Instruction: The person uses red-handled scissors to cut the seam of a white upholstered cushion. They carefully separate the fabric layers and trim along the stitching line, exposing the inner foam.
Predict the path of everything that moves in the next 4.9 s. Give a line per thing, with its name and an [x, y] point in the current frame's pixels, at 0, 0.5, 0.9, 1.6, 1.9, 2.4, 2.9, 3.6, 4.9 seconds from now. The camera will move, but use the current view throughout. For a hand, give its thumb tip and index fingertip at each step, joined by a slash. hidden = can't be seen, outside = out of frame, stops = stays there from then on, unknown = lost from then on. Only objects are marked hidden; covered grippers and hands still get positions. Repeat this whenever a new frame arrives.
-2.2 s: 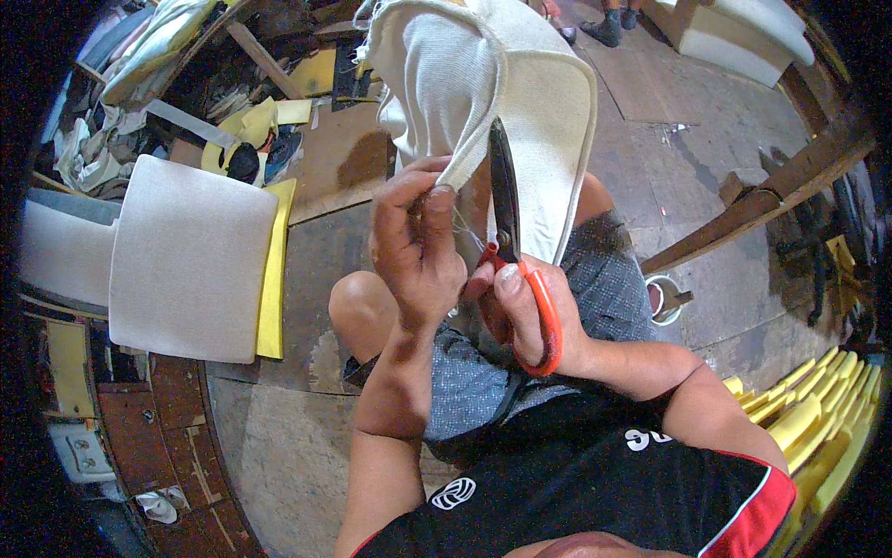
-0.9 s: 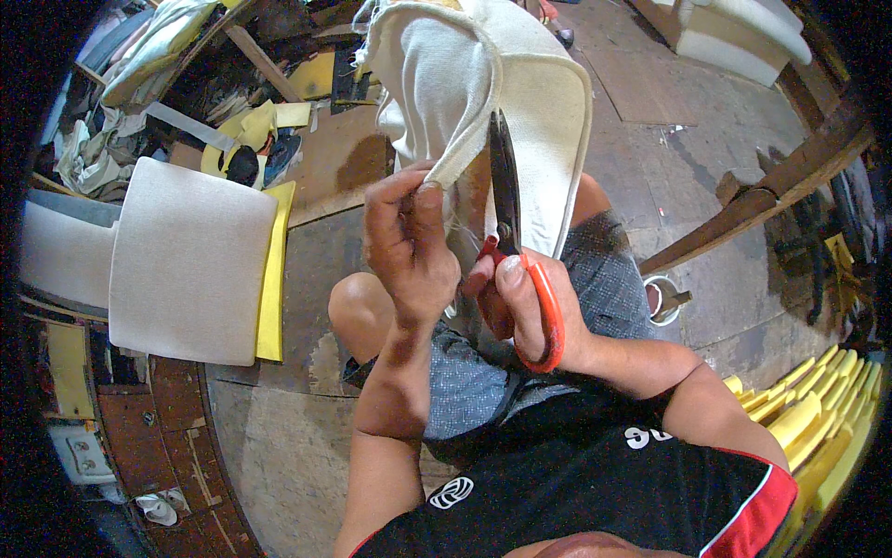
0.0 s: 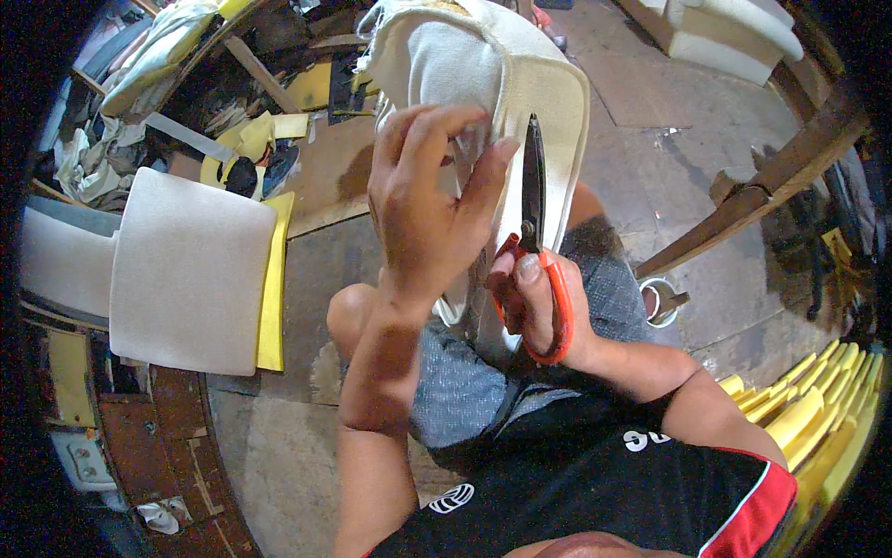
red-handled scissors: [531, 239] [532, 237] [509, 243] [506, 239] [509, 237] [511, 232] [510, 240] [518, 229] [502, 242]
white upholstered foam cushion: [485, 151] [488, 151] [480, 150] [477, 153] [479, 152] [480, 154] [475, 153] [478, 154] [465, 159]
left hand: [495, 139]/[479, 120] [489, 137]/[472, 131] [451, 133]/[446, 117] [453, 140]/[452, 128] [456, 142]/[452, 128] [459, 142]/[455, 128] [436, 137]/[434, 123] [454, 146]/[452, 130] [441, 126]/[431, 124]
right hand: [526, 256]/[495, 283] [512, 259]/[493, 287] [504, 255]/[478, 292] [493, 252]/[480, 294] [498, 252]/[480, 292] [498, 247]/[482, 288] [512, 251]/[480, 292] [521, 235]/[486, 283] [497, 253]/[474, 303]

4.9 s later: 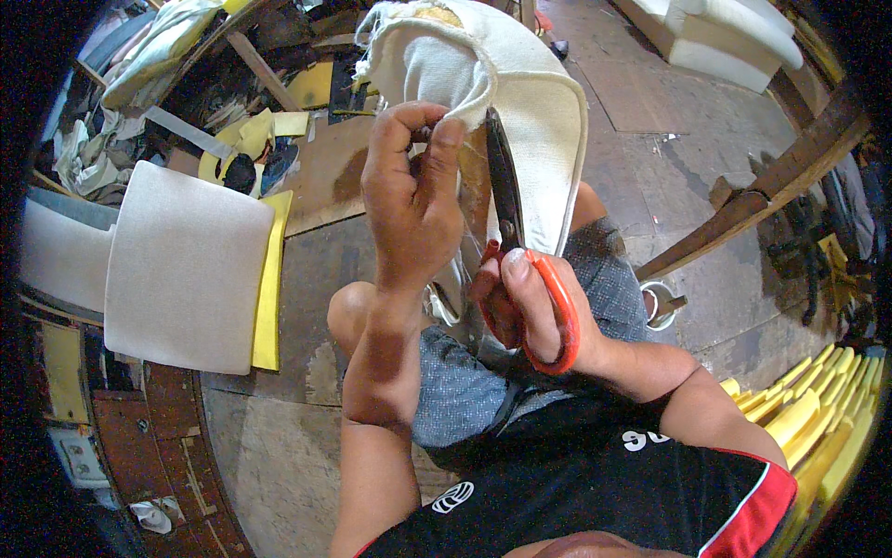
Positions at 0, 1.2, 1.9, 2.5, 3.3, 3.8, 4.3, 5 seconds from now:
red-handled scissors: [511, 240] [521, 233] [517, 247] [528, 249] [531, 254] [531, 251] [533, 242] [534, 262]
left hand: [456, 122]/[445, 120] [460, 134]/[448, 129] [454, 128]/[442, 128] [456, 137]/[444, 133] [462, 145]/[449, 137] [464, 147]/[453, 138] [474, 150]/[463, 140] [492, 145]/[476, 130]
right hand: [509, 250]/[482, 300] [515, 245]/[495, 298] [511, 263]/[487, 313] [535, 255]/[488, 317] [538, 262]/[494, 331] [540, 256]/[495, 323] [534, 249]/[499, 316] [538, 273]/[498, 333]

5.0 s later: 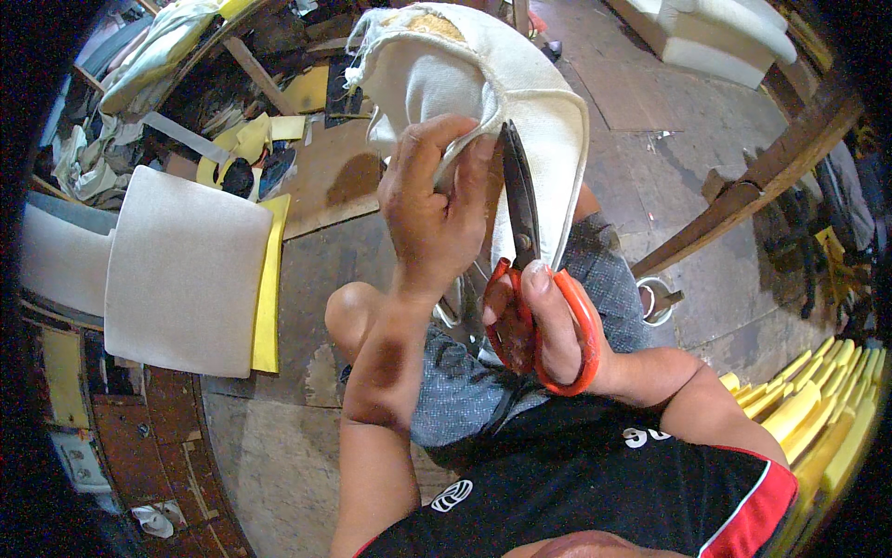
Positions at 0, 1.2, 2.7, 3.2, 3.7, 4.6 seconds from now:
red-handled scissors: [527, 254] [526, 249] [529, 255] [526, 254] [530, 250] [550, 251]
left hand: [483, 141]/[468, 128] [499, 149]/[486, 132] [462, 131]/[460, 128] [469, 138]/[464, 135] [479, 150]/[472, 138] [460, 136]/[456, 131]
right hand: [530, 263]/[493, 325] [513, 265]/[491, 316] [526, 271]/[504, 324] [522, 267]/[491, 323] [531, 260]/[501, 322] [554, 265]/[514, 332]

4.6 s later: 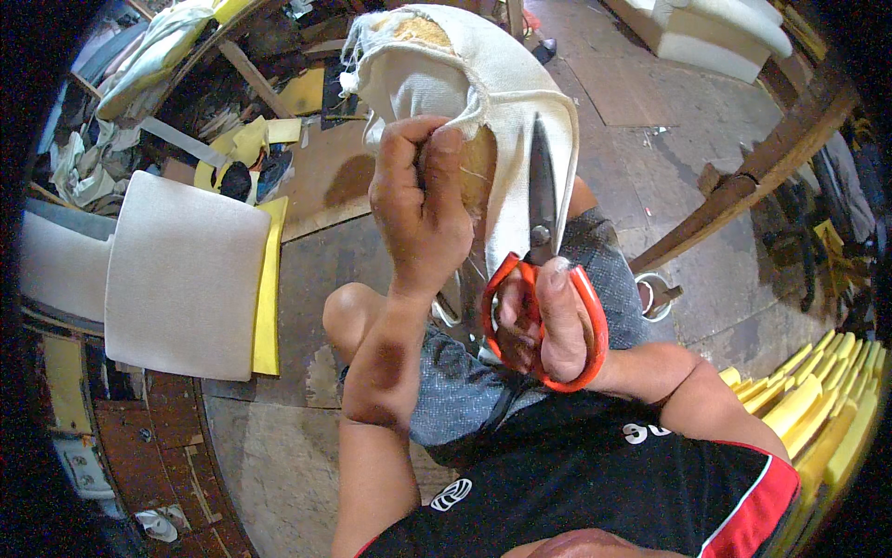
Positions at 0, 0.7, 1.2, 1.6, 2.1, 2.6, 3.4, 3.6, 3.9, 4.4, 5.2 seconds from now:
red-handled scissors: [542, 247] [519, 255] [521, 255] [617, 145] [562, 140] [597, 114] [543, 255] [542, 255] [540, 253] [548, 256] [540, 247]
left hand: [450, 135]/[445, 131] [460, 141]/[454, 133] [466, 147]/[457, 134] [471, 142]/[459, 127] [440, 130]/[437, 126] [454, 139]/[457, 138] [469, 160]/[465, 153] [469, 163]/[466, 153] [474, 163]/[470, 156] [450, 147]/[461, 142] [462, 154]/[466, 148]
right hand: [546, 262]/[508, 329] [531, 262]/[487, 330] [533, 263]/[494, 335] [535, 182]/[554, 167] [520, 158]/[535, 135] [550, 142]/[560, 131] [529, 289]/[527, 310] [528, 285]/[532, 310] [527, 280]/[534, 313] [536, 285]/[534, 315] [528, 268]/[532, 310]

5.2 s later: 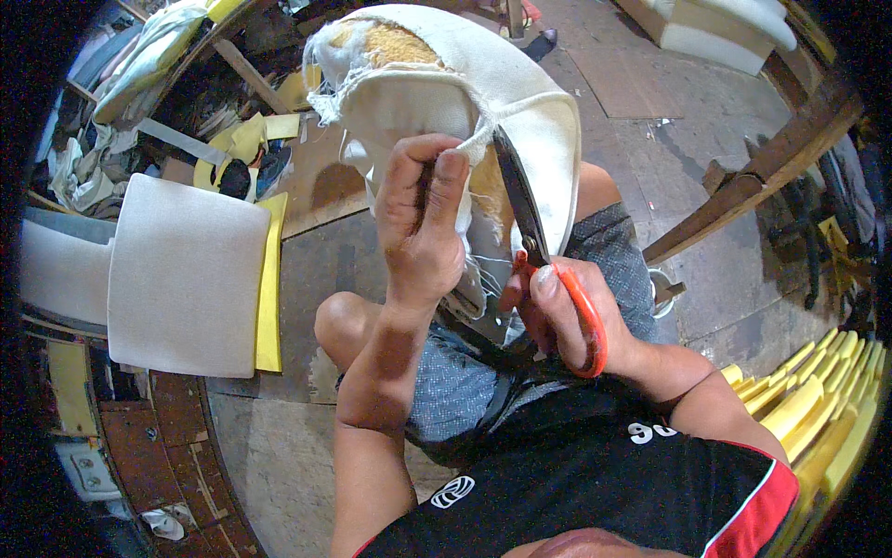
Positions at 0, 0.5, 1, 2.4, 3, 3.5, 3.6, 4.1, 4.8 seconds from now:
red-handled scissors: [537, 251] [549, 253] [538, 245] [527, 240] [528, 280] [532, 241] stops
left hand: [453, 155]/[458, 149] [438, 149]/[451, 142] [440, 151]/[451, 143] [424, 149]/[435, 139] [447, 135]/[448, 121] [445, 154]/[438, 128] [448, 159]/[440, 131] [450, 157]/[443, 134] [456, 159]/[450, 135]
right hand: [523, 274]/[529, 316] [535, 280]/[534, 321] [529, 265]/[537, 311] [521, 257]/[515, 302] [508, 312]/[512, 319] [523, 264]/[536, 309] [522, 261]/[535, 308] [528, 257]/[537, 311] [536, 251]/[523, 306]

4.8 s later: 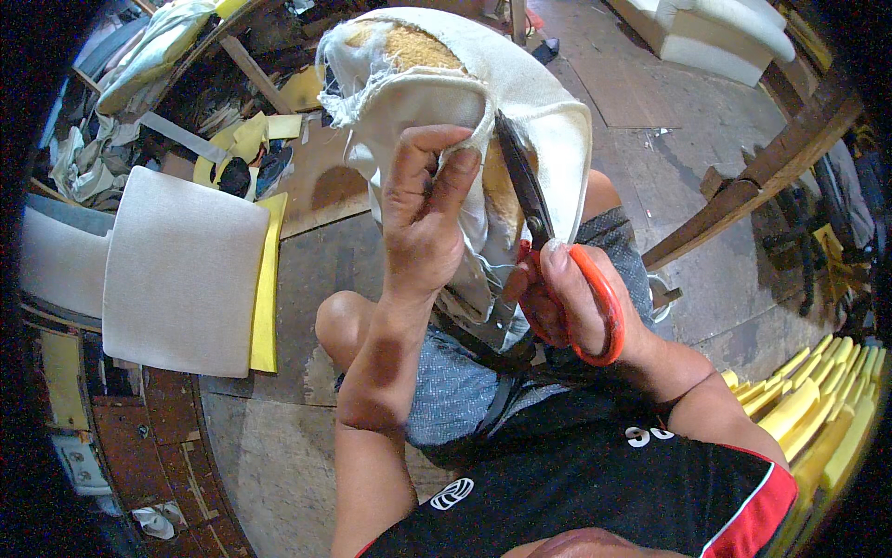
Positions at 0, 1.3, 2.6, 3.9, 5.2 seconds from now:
left hand: [472, 156]/[468, 133] [469, 158]/[463, 136] [462, 155]/[456, 134] [439, 149]/[431, 124] [439, 145]/[435, 123]
right hand: [548, 245]/[531, 302] [550, 232]/[521, 302] [546, 236]/[518, 290] [537, 240]/[528, 289] [531, 224]/[531, 278]

